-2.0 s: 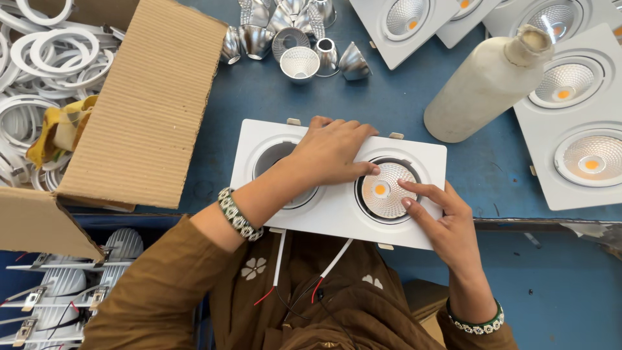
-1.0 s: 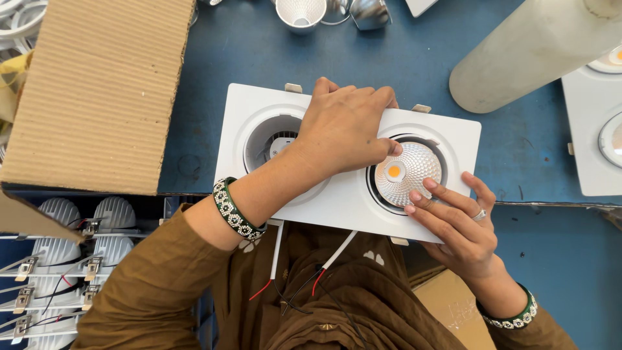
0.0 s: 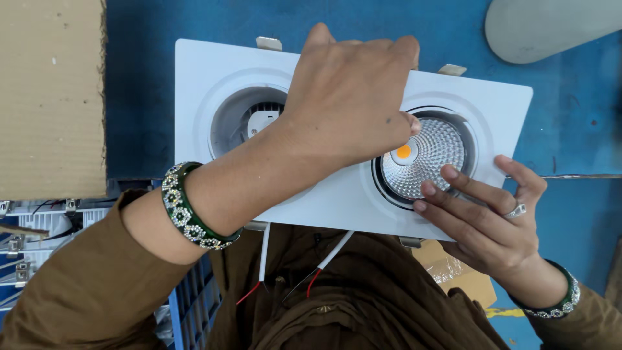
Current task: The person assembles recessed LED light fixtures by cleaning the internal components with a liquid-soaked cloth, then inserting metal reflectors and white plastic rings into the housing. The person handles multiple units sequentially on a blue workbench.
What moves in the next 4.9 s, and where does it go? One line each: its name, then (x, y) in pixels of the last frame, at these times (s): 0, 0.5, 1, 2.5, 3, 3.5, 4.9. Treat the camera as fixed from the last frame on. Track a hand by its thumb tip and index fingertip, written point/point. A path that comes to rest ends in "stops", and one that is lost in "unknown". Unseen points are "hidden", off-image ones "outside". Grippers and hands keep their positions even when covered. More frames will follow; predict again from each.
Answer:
white twin LED fixture: (350, 141) (354, 139) (371, 140) (388, 148) (381, 135) (364, 138) (354, 145)
metal reflector cup: (424, 157) (429, 156) (449, 146) (449, 146) (452, 154) (459, 147) (437, 160)
metal reflector cup: hidden hidden outside (275, 144) (269, 168) (267, 152) (254, 153)
left hand: (423, 124)/(396, 74) (430, 119)/(400, 73) outside (297, 176)/(289, 129) (283, 131)/(247, 53) (290, 83)/(265, 21) (271, 104)/(261, 32)
right hand: (421, 211)/(418, 205) (422, 208)/(421, 203) (426, 233)/(442, 202) (430, 225)/(448, 205) (432, 236)/(450, 211) (357, 238)/(338, 151) (328, 232)/(302, 177)

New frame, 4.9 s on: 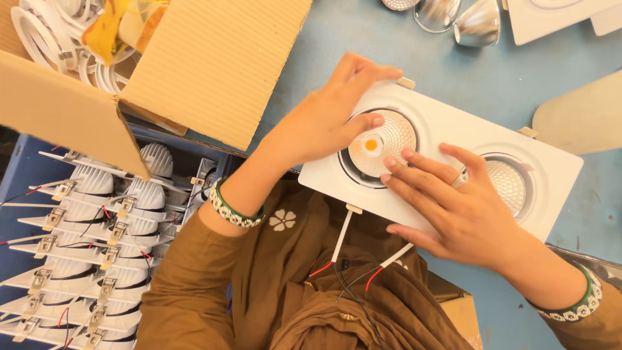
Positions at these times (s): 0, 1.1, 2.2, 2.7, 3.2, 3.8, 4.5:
white twin LED fixture: (437, 163) (436, 164) (435, 164) (437, 162) (438, 172) (430, 160) (430, 153)
metal reflector cup: (499, 187) (497, 185) (489, 181) (495, 183) (495, 191) (484, 181) (486, 176)
metal reflector cup: (382, 143) (377, 146) (380, 147) (376, 145) (374, 142) (371, 134) (371, 125)
left hand: (382, 122)/(396, 75) (373, 126)/(350, 63) (380, 127)/(369, 103) (380, 119)/(366, 96) (373, 87)/(344, 69) outside outside
right hand: (391, 228)/(389, 176) (392, 227)/(390, 173) (400, 228)/(398, 176) (398, 224)/(389, 174) (535, 219)/(594, 179) (526, 188)/(524, 161) (528, 184)/(529, 156)

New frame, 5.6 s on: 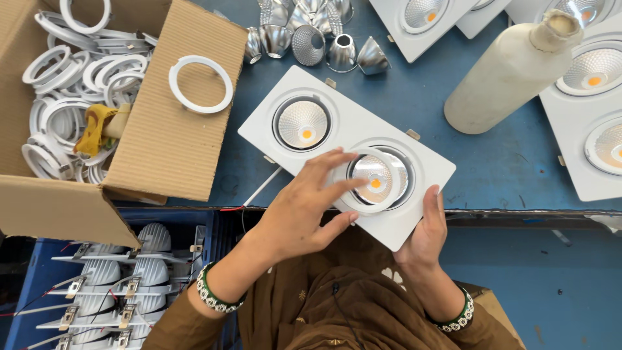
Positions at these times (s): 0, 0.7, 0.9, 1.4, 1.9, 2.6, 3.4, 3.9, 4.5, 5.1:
white twin LED fixture: (345, 154) (346, 158) (345, 155) (346, 157) (346, 153) (350, 160) (353, 160) (357, 164) stops
white plastic ring: (366, 181) (380, 180) (381, 178) (381, 180) (382, 177) hidden hidden hidden hidden hidden
white plastic ring: (200, 85) (200, 85) (200, 85) (200, 85) (200, 85) (200, 85) (200, 85) (206, 92) (307, 123) (309, 121)
left hand: (357, 218)/(360, 176) (395, 219)/(368, 147) (395, 217)/(369, 146) (398, 221)/(375, 147) (385, 194)/(362, 127) (327, 161)/(319, 124) (323, 150)/(310, 115) (194, 83)/(163, 72) (305, 101)/(308, 90) (332, 135)/(294, 79)
right hand: (438, 185)/(420, 161) (445, 199)/(410, 171) (443, 199)/(409, 171) (437, 202)/(420, 172) (438, 197)/(419, 169) (338, 221)/(344, 132) (339, 195)/(343, 130) (336, 196)/(339, 135) (334, 208)/(350, 121) (333, 207)/(351, 120)

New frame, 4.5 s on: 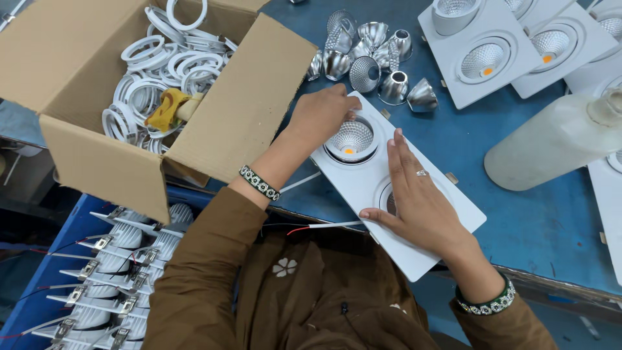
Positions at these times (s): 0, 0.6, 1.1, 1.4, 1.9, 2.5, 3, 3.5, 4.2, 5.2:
white twin LED fixture: (389, 183) (389, 181) (389, 183) (390, 182) (387, 179) (385, 180) (381, 180) (379, 180) (374, 177) (358, 188)
metal reflector cup: hidden hidden hidden hidden hidden hidden hidden hidden (404, 198) (381, 218)
metal reflector cup: (351, 137) (359, 132) (356, 135) (358, 133) (357, 133) (358, 132) (355, 132) (342, 134) hidden (319, 142)
white plastic ring: hidden hidden hidden hidden hidden hidden hidden hidden (404, 199) (381, 219)
white plastic ring: (351, 136) (355, 134) (354, 135) (355, 133) (353, 133) (354, 132) (351, 132) (343, 132) hidden (320, 142)
left hand: (355, 115)/(359, 107) (374, 151)/(350, 94) (368, 156)/(347, 93) (373, 153)/(346, 95) (376, 149)/(345, 99) (375, 148)/(344, 114) (375, 144)/(343, 115) (324, 126)/(292, 94) (302, 126)/(315, 123) (278, 142)/(299, 139)
right hand: (362, 216)/(396, 140) (362, 215)/(397, 139) (361, 214)/(395, 139) (360, 215)/(394, 140) (359, 216)/(392, 140) (357, 215)/(389, 140) (356, 211)/(384, 142) (362, 203)/(377, 142) (300, 132)/(306, 79) (380, 172)/(384, 142)

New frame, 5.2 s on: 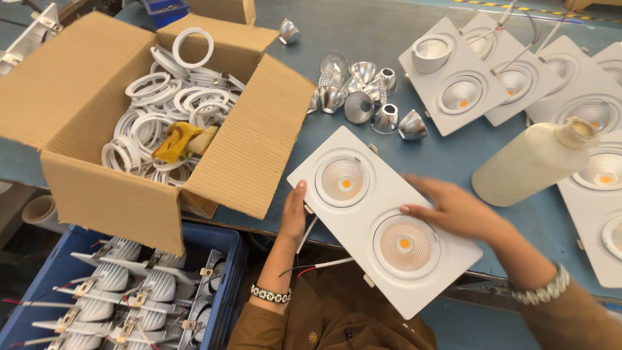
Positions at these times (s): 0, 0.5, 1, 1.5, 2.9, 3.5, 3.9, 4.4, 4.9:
white twin LED fixture: (381, 219) (353, 232) (340, 243) (348, 230) (525, 277) (507, 271) (503, 260) (509, 202) (517, 183)
metal reflector cup: (405, 245) (372, 271) (359, 281) (376, 272) (539, 311) (515, 300) (514, 292) (522, 232) (535, 213)
metal reflector cup: (342, 179) (328, 192) (321, 205) (330, 190) (533, 218) (523, 213) (525, 207) (515, 160) (519, 147)
white plastic ring: (405, 246) (372, 272) (358, 281) (375, 273) (538, 312) (514, 301) (512, 293) (521, 233) (534, 214)
white plastic ring: (342, 179) (329, 192) (322, 205) (333, 190) (539, 217) (528, 211) (533, 204) (522, 159) (524, 147)
translucent plastic bottle: (530, 163) (530, 163) (530, 163) (530, 163) (530, 163) (530, 163) (534, 120) (402, 161) (392, 180)
left hand: (302, 180)/(318, 177) (299, 183)/(309, 177) (297, 183)/(310, 175) (296, 191)/(303, 181) (466, 185)/(451, 138) (548, 157)/(541, 113) (574, 90)/(563, 79) (440, 133)/(430, 119) (415, 163)/(404, 148)
right hand: (404, 202)/(402, 176) (377, 258)/(373, 229) (363, 289)/(371, 252) (398, 261)/(390, 229) (582, 298)/(590, 277) (555, 283)/(563, 263) (556, 275)/(562, 258) (557, 211)/(559, 194) (570, 187)/(600, 162)

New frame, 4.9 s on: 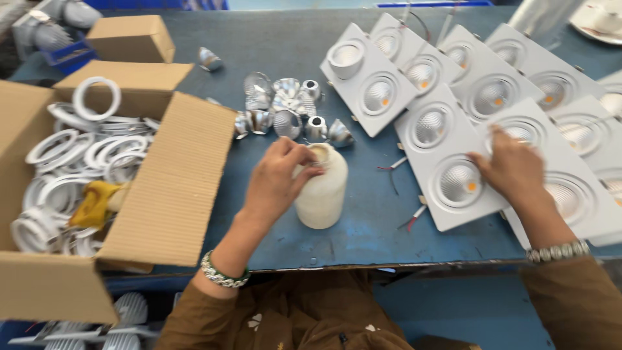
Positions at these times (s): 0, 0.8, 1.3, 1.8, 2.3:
metal reflector cup: (209, 59) (209, 59) (209, 59) (219, 41) (232, 19)
left hand: (323, 170)/(310, 159) (239, 218)/(255, 214) (204, 39)/(200, 58) (216, 70)/(208, 37) (242, 36)/(233, 16)
right hand: (474, 154)/(490, 127) (378, 218)/(376, 209) (369, 207)/(368, 199) unknown

